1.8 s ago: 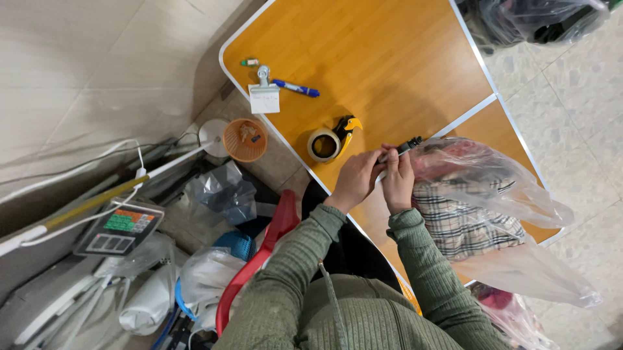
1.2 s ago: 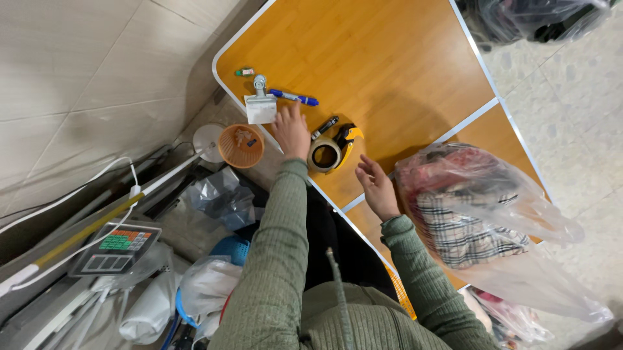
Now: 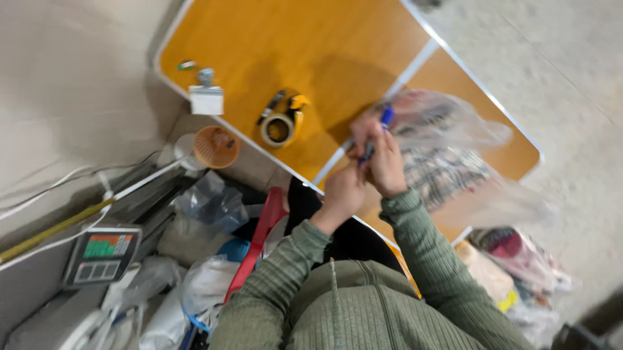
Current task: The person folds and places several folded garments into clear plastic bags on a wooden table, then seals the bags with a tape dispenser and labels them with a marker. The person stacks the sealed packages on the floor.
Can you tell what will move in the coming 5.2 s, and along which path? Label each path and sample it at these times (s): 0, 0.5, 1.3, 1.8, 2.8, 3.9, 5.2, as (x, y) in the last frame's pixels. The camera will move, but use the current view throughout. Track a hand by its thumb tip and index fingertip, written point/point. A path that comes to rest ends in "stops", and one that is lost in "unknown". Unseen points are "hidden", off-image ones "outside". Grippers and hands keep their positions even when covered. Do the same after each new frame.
blue marker: (378, 134) (450, 90) (512, 111) (461, 114) (541, 165) (483, 114) (436, 141)
blue marker cap: hidden (354, 157) (430, 181) (420, 183) (375, 121) (425, 138) (390, 163)
clear bag of plaid and pink garments: (433, 158) (408, 155) (408, 155) (398, 152) (412, 155) (396, 171) (387, 166)
left hand: (369, 164)/(368, 167) (368, 159)/(363, 159) (419, 181)/(424, 173) (414, 186)/(419, 168) (396, 127)/(382, 123) (423, 152)/(418, 134) (385, 167)/(392, 155)
right hand: (380, 128)/(365, 135) (438, 105)/(458, 98) (520, 105)/(492, 100) (480, 113)/(448, 104) (528, 157)/(531, 151) (492, 110)/(494, 101) (429, 126)/(435, 132)

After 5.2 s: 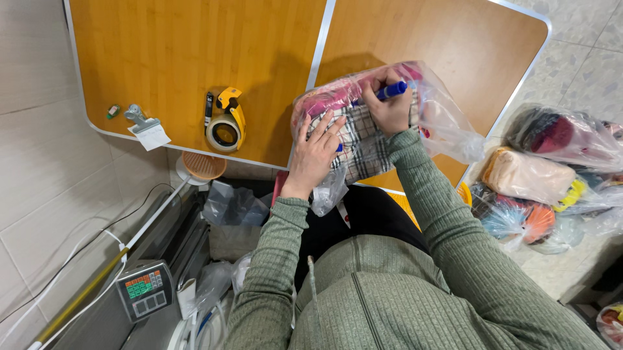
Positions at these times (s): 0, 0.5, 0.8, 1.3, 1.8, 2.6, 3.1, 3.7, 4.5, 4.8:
blue marker: (382, 95) (385, 92) (392, 89) (388, 94) (391, 93) (395, 85) (395, 91) (408, 93) (385, 135) (372, 157)
blue marker cap: (339, 148) (339, 146) (339, 146) (338, 146) (337, 146) (364, 136) (366, 135) (365, 137) (331, 140) (330, 161)
left hand: (339, 150)/(339, 136) (340, 152)/(339, 137) (339, 152)/(338, 136) (339, 151)/(340, 129) (337, 149)/(338, 133) (365, 147)/(356, 130) (358, 135)/(357, 130) (355, 136)/(357, 130) (334, 148)/(328, 135) (331, 169)/(328, 153)
right hand: (366, 85)/(376, 88) (369, 87)/(377, 88) (374, 83)/(383, 85) (372, 87)/(382, 91) (376, 89)/(385, 88) (380, 76)/(388, 78) (378, 86)/(389, 87) (390, 77)/(399, 83) (372, 117)/(383, 126) (355, 135)/(366, 143)

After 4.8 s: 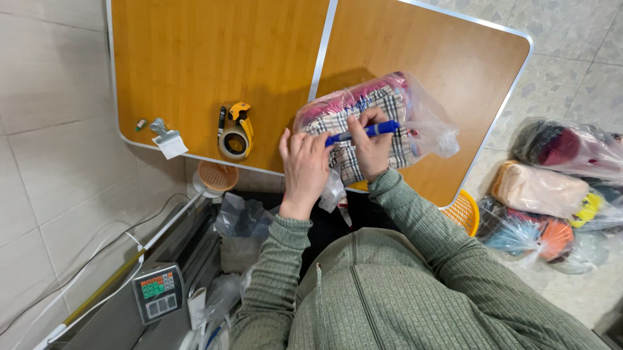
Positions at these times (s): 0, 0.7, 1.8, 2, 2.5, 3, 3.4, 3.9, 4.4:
blue marker: (365, 132) (279, 151) (206, 121) (236, 103) (236, 103) (236, 103) (236, 103) hidden hidden
blue marker cap: (329, 141) (266, 167) hidden hidden hidden hidden hidden hidden hidden
clear bag of plaid and pink garments: (360, 126) (360, 126) (360, 126) (360, 126) (360, 126) (372, 107) (433, 101) (524, 89) (596, 70)
left hand: (330, 149)/(326, 134) (269, 170)/(267, 163) (212, 129)/(214, 136) (219, 129)/(208, 125) (347, 155)/(361, 116) (344, 114)/(347, 100) (402, 86)/(415, 76) (521, 57)/(534, 54) (603, 33)/(612, 29)
right hand: (351, 119)/(362, 125) (269, 151)/(278, 140) (227, 179)/(232, 140) (275, 167)/(273, 145) (427, 99)/(483, 80) (427, 88)/(428, 79) (482, 101)/(491, 92) (574, 105)/(598, 88) outside

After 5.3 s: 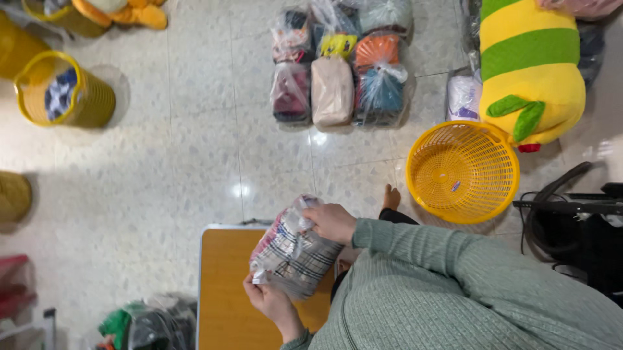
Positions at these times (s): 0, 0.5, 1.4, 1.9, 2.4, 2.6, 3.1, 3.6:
clear bag of plaid and pink garments: (295, 249) (378, 138) outside outside outside outside outside outside
left hand: (260, 277)/(260, 272) (334, 149)/(335, 144) outside outside (364, 5)/outside outside outside (425, 30)/(420, 17)
right hand: (311, 226)/(307, 219) (409, 134)/(407, 124) outside outside (406, 4)/(407, 2) outside outside (437, 21)/outside

